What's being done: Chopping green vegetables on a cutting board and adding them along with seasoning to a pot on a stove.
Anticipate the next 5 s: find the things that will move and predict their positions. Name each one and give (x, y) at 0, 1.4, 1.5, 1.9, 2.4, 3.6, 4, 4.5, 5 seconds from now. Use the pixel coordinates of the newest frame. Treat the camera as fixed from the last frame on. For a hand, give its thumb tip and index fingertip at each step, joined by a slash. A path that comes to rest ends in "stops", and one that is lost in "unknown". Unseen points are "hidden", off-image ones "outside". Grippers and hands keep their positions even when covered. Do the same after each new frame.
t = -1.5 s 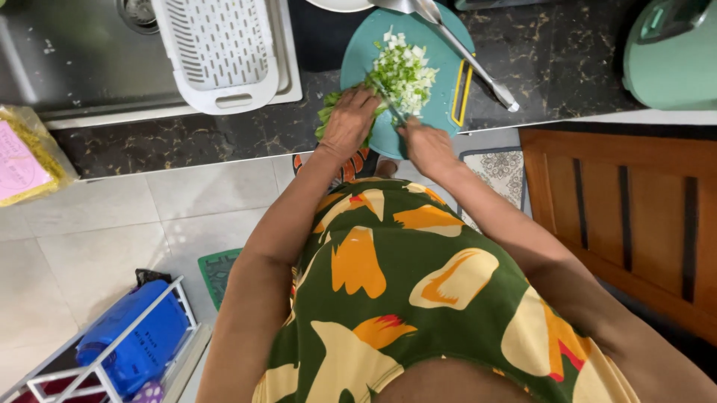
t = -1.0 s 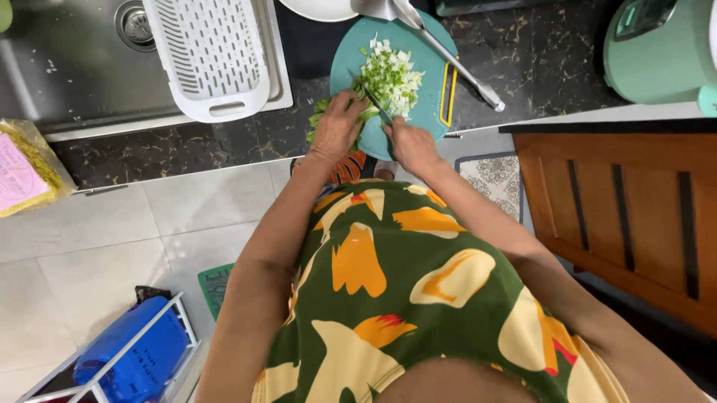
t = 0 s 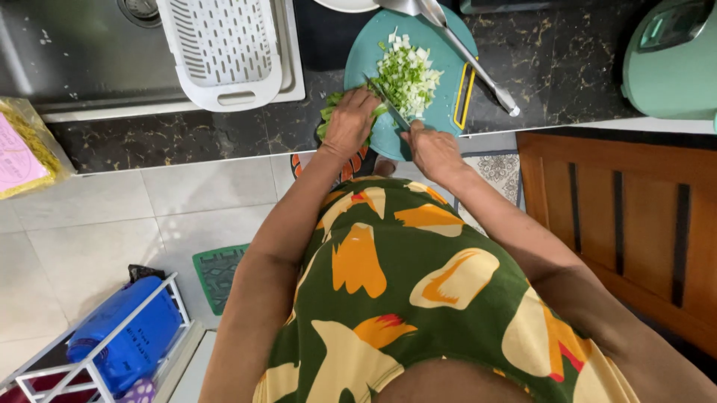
kitchen knife with black and blue handle: (394, 111) (398, 119) (397, 119) (393, 114) (386, 111) (395, 119) (395, 118) (404, 123) (394, 112)
leafy green vegetables: (352, 111) (355, 111) (355, 111) (354, 107) (358, 115) (368, 129) stops
left hand: (382, 111)/(380, 102) (372, 109)/(378, 102) (372, 108)/(377, 101) (372, 106)/(375, 104) (383, 122)/(380, 109) (395, 138)/(387, 123) (392, 126)/(382, 106) (387, 121)/(380, 105) (387, 125)/(384, 115)

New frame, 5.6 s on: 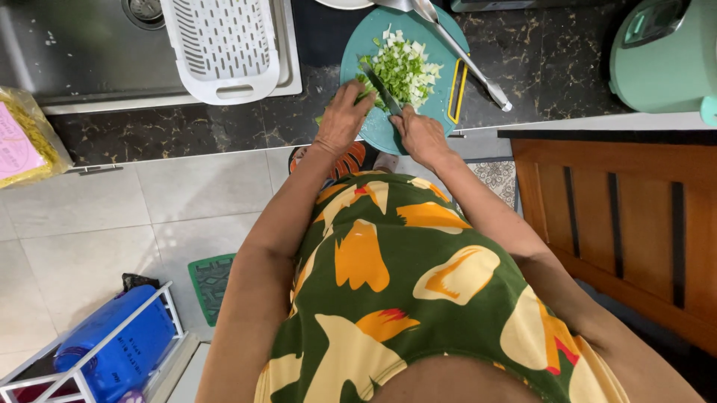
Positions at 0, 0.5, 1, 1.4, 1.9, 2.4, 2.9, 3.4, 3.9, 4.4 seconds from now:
kitchen knife with black and blue handle: (388, 98) (392, 111) (379, 98) (377, 96) (388, 109) (377, 98) (386, 108) (390, 114) (378, 104) (382, 107)
leafy green vegetables: (364, 97) (360, 98) (365, 91) (367, 96) (369, 93) (374, 88) (383, 83) (384, 76) stops
right hand: (392, 119)/(405, 123) (402, 133)/(413, 136) (384, 119)/(393, 123) (384, 121)/(395, 125) (394, 127)/(407, 132) (383, 119)/(393, 121) (389, 127)/(402, 132) (400, 139)/(411, 141) (381, 120)/(392, 122) (388, 126)/(400, 130)

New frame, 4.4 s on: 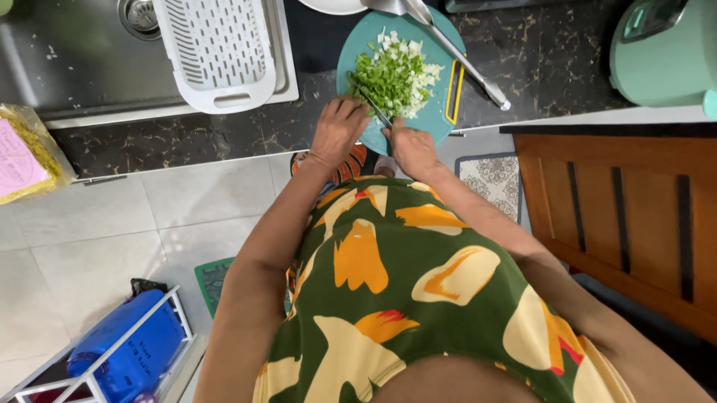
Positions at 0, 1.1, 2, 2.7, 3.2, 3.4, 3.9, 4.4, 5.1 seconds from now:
left hand: (371, 115)/(369, 107) (369, 101)/(360, 99) (369, 105)/(363, 100) (363, 112)/(363, 106) (362, 109)/(363, 101) stops
right hand: (386, 132)/(398, 135) (394, 137)/(407, 138) (388, 139)/(400, 142) (393, 142)/(405, 145) (386, 139)/(397, 142) (372, 126)/(384, 131) (385, 137)/(398, 140) (392, 141)/(405, 143) (380, 134)/(394, 137)

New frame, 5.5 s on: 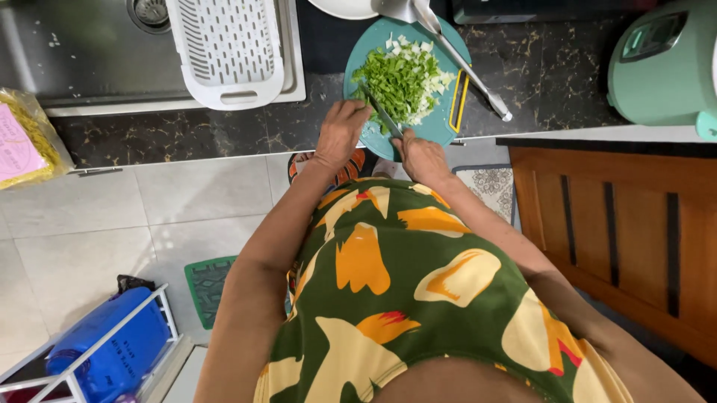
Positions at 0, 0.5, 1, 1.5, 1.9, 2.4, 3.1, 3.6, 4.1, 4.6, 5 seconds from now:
right hand: (394, 144)/(407, 146) (391, 142)/(402, 145) (387, 138)/(401, 142) (381, 128)/(392, 137) (391, 139)/(401, 145) (394, 144)/(406, 147) (388, 137)/(401, 141) (389, 138)/(401, 142) (385, 137)/(395, 139) (388, 139)/(402, 143) (385, 138)/(395, 140)

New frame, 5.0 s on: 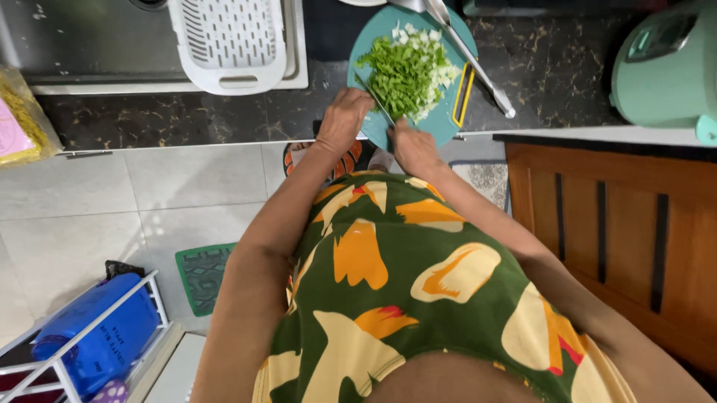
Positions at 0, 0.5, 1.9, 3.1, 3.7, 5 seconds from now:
kitchen knife with black and blue handle: (385, 113) (385, 114) (401, 99) hidden hidden hidden
left hand: (373, 107)/(375, 102) (368, 106)/(369, 101) (367, 108)/(374, 93) outside outside outside
right hand: (390, 133)/(399, 135) (389, 135)/(403, 137) (417, 129)/(424, 117) outside outside outside

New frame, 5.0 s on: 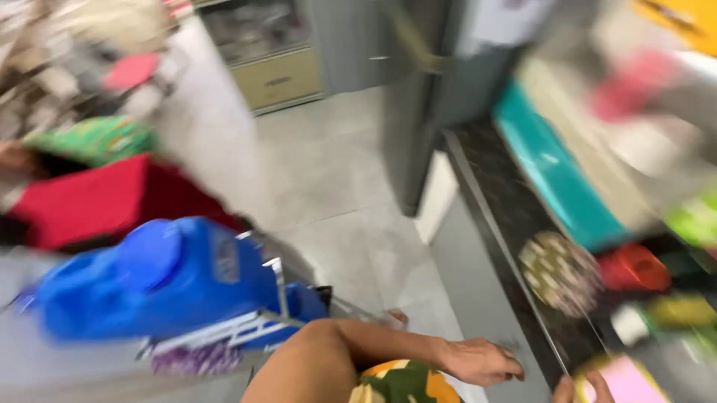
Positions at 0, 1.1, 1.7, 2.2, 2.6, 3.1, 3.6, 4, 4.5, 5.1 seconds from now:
left hand: (508, 376)/(522, 381) outside outside outside outside outside outside outside outside outside
right hand: (569, 377)/(590, 374) outside outside outside outside outside outside outside outside outside

